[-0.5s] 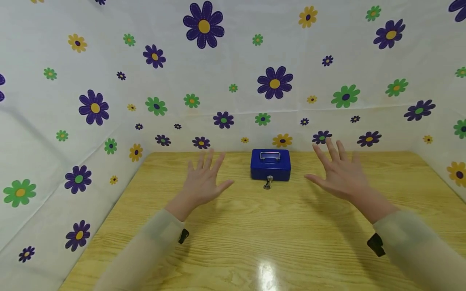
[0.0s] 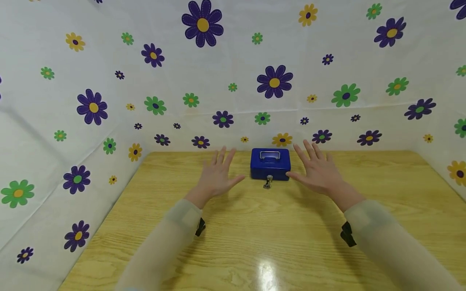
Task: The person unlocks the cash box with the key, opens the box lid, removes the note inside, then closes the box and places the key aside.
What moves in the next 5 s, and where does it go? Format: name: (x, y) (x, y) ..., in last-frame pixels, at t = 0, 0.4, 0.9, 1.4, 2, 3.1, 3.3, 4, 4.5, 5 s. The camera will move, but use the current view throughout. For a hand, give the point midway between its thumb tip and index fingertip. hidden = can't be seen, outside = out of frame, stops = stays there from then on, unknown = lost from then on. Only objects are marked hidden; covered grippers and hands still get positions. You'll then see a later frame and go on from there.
blue metal cash box: (270, 164) (270, 164) (270, 164) (271, 164) (271, 164) (273, 177) (273, 181) (274, 192) stops
left hand: (241, 161) (248, 158) (256, 159) (259, 161) (259, 162) (260, 176) (260, 180) (261, 192) (263, 185) (264, 186)
right hand: (291, 159) (283, 159) (280, 161) (280, 161) (280, 161) (282, 175) (283, 178) (285, 190) stops

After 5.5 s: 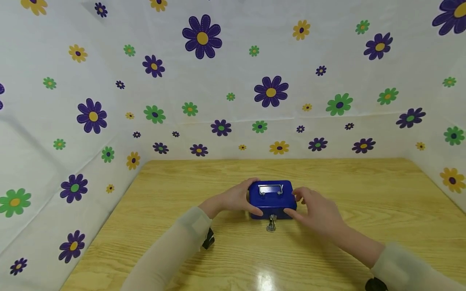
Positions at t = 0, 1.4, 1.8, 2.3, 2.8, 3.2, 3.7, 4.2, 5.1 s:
right hand: (288, 202) (274, 223) (274, 223) (274, 223) (291, 205) (285, 189) (282, 194) stops

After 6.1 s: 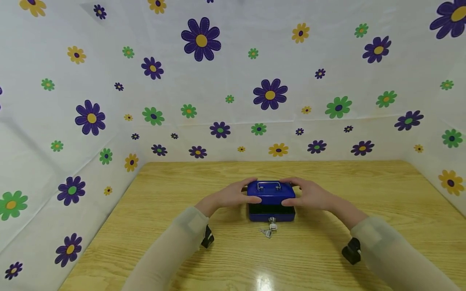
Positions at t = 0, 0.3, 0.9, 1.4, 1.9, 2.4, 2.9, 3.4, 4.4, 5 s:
black plastic coin tray: (272, 209) (272, 209) (272, 209) (272, 209) (272, 209) (272, 209) (272, 209) (270, 200) (270, 201) (297, 193)
left hand: (259, 186) (259, 181) (255, 170) (251, 162) (252, 161) (246, 185) (254, 199) stops
right hand: (280, 189) (282, 183) (285, 171) (283, 163) (289, 163) (295, 180) (274, 198) (269, 202) (269, 201) (297, 194)

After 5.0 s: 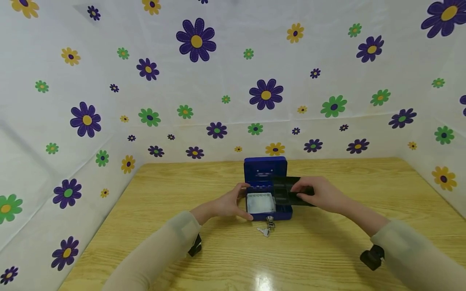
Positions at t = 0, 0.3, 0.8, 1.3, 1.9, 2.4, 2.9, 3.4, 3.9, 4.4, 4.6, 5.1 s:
black plastic coin tray: (293, 192) (312, 186) (313, 181) stops
right hand: (294, 193) (311, 189) (311, 183) (309, 181) (305, 182) (278, 193) (263, 195) (260, 200) (261, 199) (262, 198) (262, 197) (262, 188)

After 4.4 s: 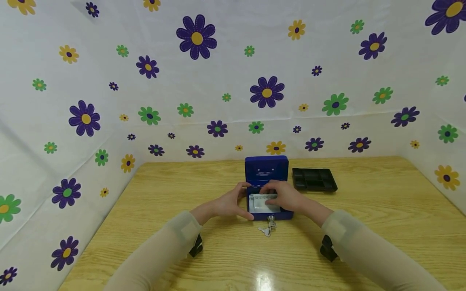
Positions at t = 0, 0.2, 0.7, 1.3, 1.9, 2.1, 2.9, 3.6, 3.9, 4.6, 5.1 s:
white paper note with green print: (264, 203) (265, 203) (267, 198) (284, 187) (320, 191) (321, 196) (321, 209) stops
right hand: (263, 197) (263, 197) (263, 188) (281, 176) (313, 180) (315, 184) (313, 200) (310, 194) (294, 189) (262, 198) (262, 198)

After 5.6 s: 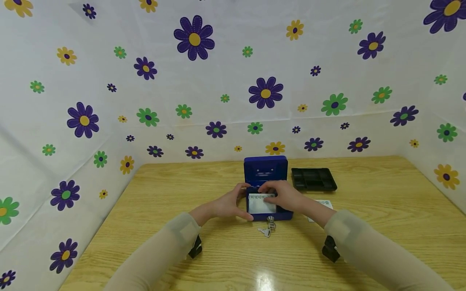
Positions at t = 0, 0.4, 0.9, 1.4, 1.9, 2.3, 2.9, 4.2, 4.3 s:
white paper note with green print: (262, 203) (262, 203) (262, 201) (276, 191) (306, 193) (334, 199) (354, 212) stops
right hand: (262, 195) (262, 196) (263, 190) (277, 179) (305, 180) (331, 185) (347, 197) (344, 196) (342, 193)

